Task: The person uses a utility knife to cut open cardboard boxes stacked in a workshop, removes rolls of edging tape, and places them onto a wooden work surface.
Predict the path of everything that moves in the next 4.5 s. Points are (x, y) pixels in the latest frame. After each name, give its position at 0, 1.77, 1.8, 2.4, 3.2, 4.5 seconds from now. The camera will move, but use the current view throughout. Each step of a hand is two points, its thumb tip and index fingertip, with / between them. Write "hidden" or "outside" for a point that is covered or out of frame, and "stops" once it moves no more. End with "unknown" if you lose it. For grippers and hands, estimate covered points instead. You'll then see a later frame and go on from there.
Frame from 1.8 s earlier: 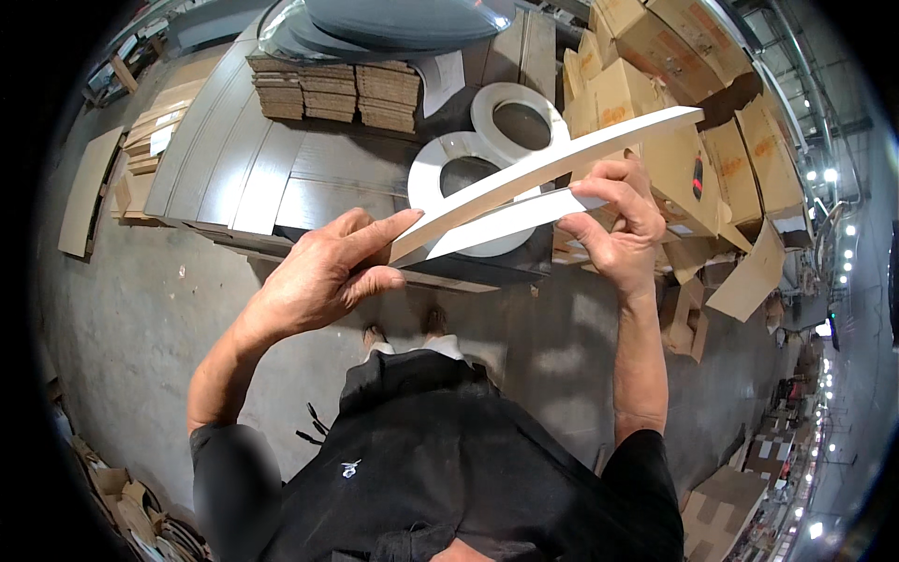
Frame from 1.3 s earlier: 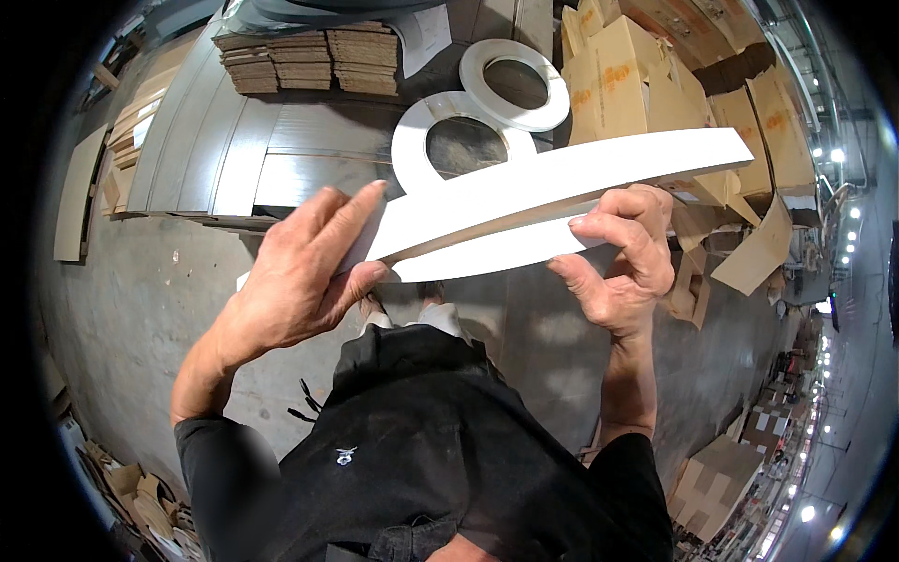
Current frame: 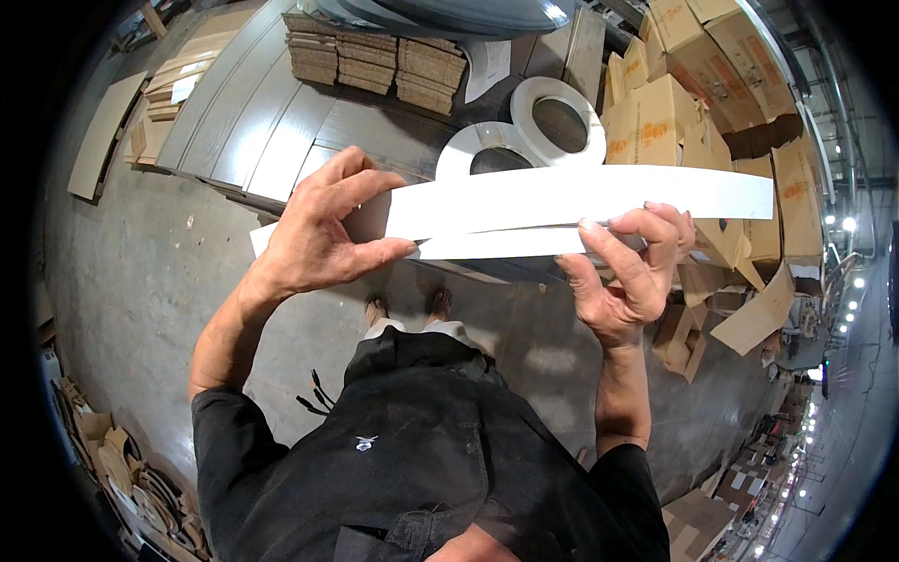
large white edging tape roll: (499, 244) (539, 253) (537, 247) (603, 280) (559, 249) outside
long white strip: (508, 200) (434, 140) (429, 134) (444, 135) stops
left hand: (412, 255)/(394, 188) (390, 179)/(380, 157) (385, 175)/(377, 149) (495, 189)/(496, 165) (491, 200)/(494, 195) outside
right hand: (557, 261)/(581, 233) (607, 294)/(630, 275) (606, 291)/(631, 274) (645, 313)/(666, 296) (673, 289)/(674, 282) (579, 130)/(572, 128)

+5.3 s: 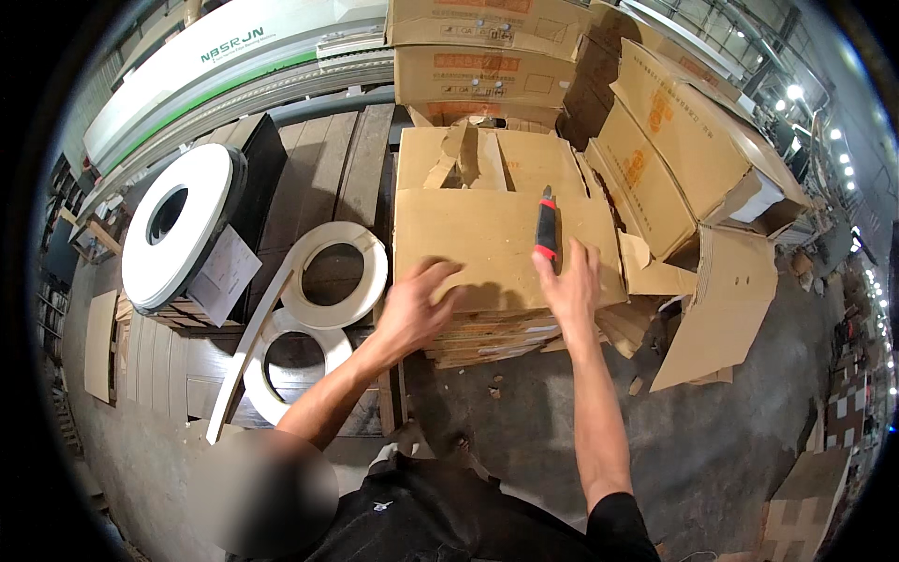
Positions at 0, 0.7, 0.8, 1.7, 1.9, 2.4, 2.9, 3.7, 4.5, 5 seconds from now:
red and black utility knife: (546, 228) (461, 127) (464, 113) (455, 73) (447, 78) (446, 86) (430, 103) (498, 76) (478, 85) (436, 90)
left hand: (462, 291)/(460, 265) (468, 139)/(466, 150) (463, 128)/(455, 127) (436, 85)/(458, 69) (429, 97)/(448, 74) (433, 102)/(445, 76) (425, 116)/(425, 104) (487, 91)/(506, 81) (458, 106)/(478, 79) (421, 108)/(436, 89)
right hand: (548, 267)/(568, 249) (509, 143)/(512, 140) (508, 115)/(516, 108) (503, 98)/(501, 90) (503, 97)/(502, 89) (500, 102)/(497, 92) (484, 89)/(471, 73) (518, 136)/(519, 142) (511, 135)/(509, 130) (516, 119)/(515, 114)

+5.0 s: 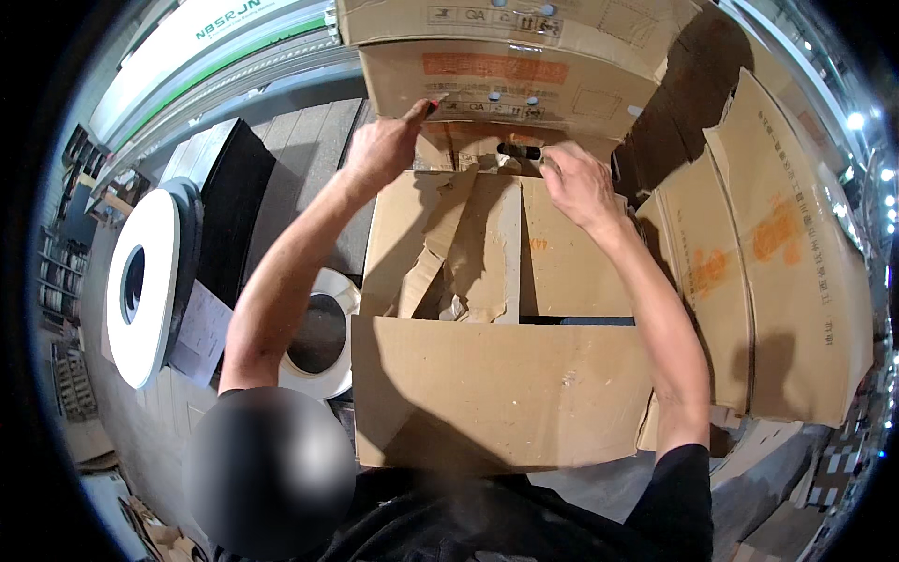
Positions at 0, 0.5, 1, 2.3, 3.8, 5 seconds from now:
red and black utility knife: (424, 111) (437, 117) (440, 123) (440, 132) (459, 201) (446, 190)
torn cardboard strip: hidden (467, 109) (467, 109) (471, 111) (510, 137) (599, 179)
left hand: (405, 136)/(428, 104) (437, 122)/(435, 106) (435, 137)/(444, 115) (438, 149)/(441, 132) (448, 229)/(471, 202) (439, 218)/(455, 190)
right hand: (545, 167)/(545, 154) (493, 105)/(481, 92) (495, 101)/(483, 91) (492, 106)/(488, 103) (537, 129)/(522, 127) (619, 230)/(602, 214)

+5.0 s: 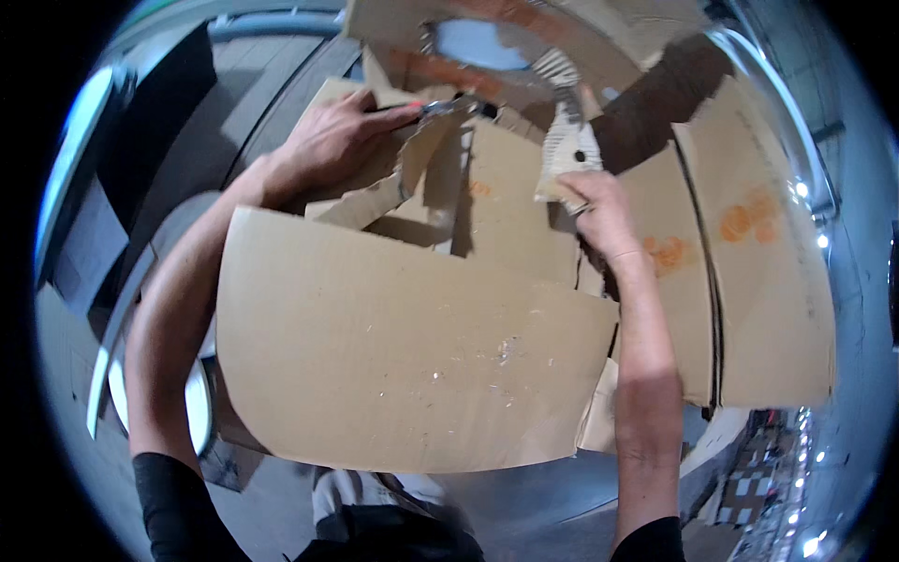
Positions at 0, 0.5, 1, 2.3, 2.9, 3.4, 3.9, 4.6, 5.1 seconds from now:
red and black utility knife: (403, 110) (269, 100) (203, 438) (567, 477) (601, 467) (577, 463) (602, 410) (670, 315) (723, 241)
torn cardboard strip: (567, 143) (581, 175) (581, 175) hidden hidden hidden hidden hidden hidden
torn cardboard box corner flap: hidden hidden hidden hidden hidden hidden hidden (697, 212) (721, 220)
left hand: (386, 139)/(413, 113) (249, 130)/(260, 91) (233, 462)/(224, 433) (567, 491)/(559, 485) (606, 472)/(597, 475) (584, 462)/(576, 466) (611, 413)/(600, 414) (675, 312)/(664, 314) (724, 238)/(714, 235)
right hand: (575, 203)/(560, 183) (604, 414)/(614, 391) (527, 502)/(533, 488) (626, 500)/(621, 493) (660, 475)/(656, 472) (668, 420)/(662, 418) (677, 316)/(669, 310) (699, 215)/(696, 200) (723, 221)/(728, 214)

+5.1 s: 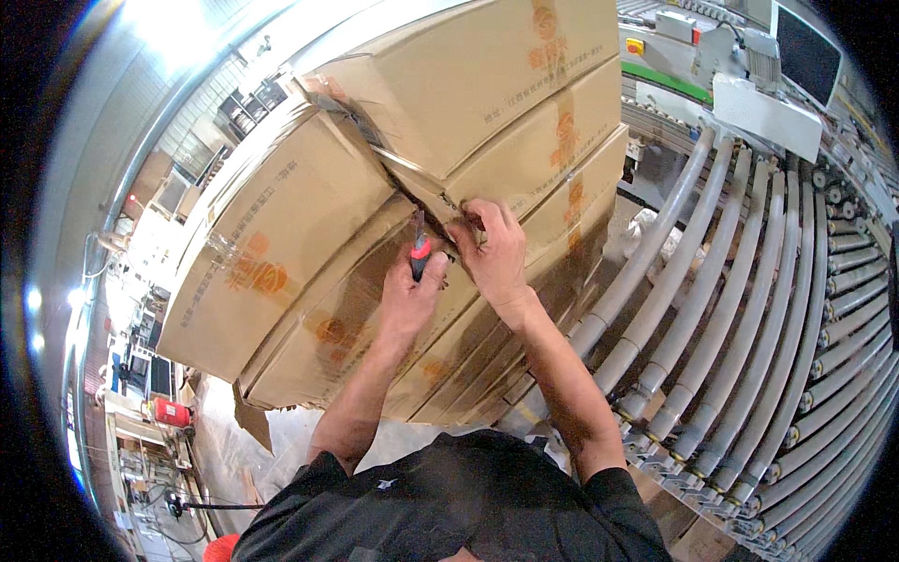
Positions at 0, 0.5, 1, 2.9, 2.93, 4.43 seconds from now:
red and black utility knife: (420, 254) (422, 207) (460, 197) (474, 187) (476, 188) (400, 217)
torn cardboard box corner flap: (468, 225) (459, 219) hidden hidden hidden (495, 184)
left hand: (444, 257)/(435, 250) (455, 205)/(406, 181) (469, 201)/(432, 175) (470, 203)/(432, 161) (471, 204)/(435, 159) (423, 215)/(413, 230)
right hand: (458, 223)/(470, 208) (456, 225)/(460, 206) (462, 216)/(472, 201) (476, 236)/(492, 202) (472, 234)/(491, 202) (496, 196)/(509, 188)

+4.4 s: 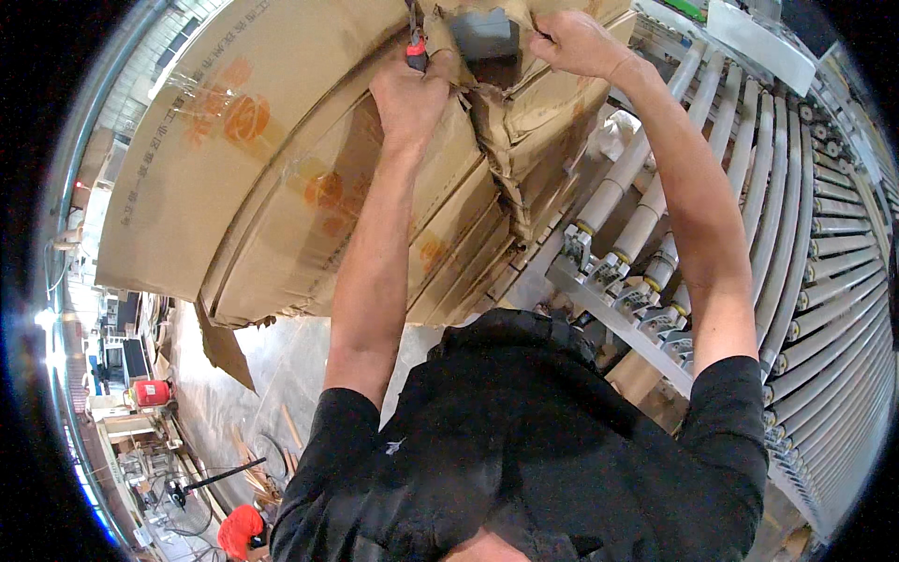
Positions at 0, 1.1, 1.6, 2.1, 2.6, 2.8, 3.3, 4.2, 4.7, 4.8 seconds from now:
red and black utility knife: (416, 55) (435, 47) (403, 52) (404, 59) (448, 61) (448, 63) (467, 112) outside outside outside
torn cardboard box corner flap: (525, 31) (541, 13) (529, 14) (528, 23) (543, 29) (541, 23) (533, 26) (530, 26) (532, 32) (522, 30)
left hand: (447, 50)/(428, 71) (460, 51)/(451, 55) (440, 54)/(436, 59) (442, 61)/(433, 74) (468, 59)/(458, 57) (473, 67)/(455, 63) (501, 104)/(499, 98) outside outside outside
right hand: (529, 40)/(539, 37) (545, 34)/(568, 30) (553, 36)/(549, 26) (532, 50)/(541, 28) (515, 45)/(553, 7) (539, 40)/(561, 7) (534, 46)/(545, 4) (518, 52)/(531, 22) (520, 41)/(529, 26) (523, 39)/(531, 22)

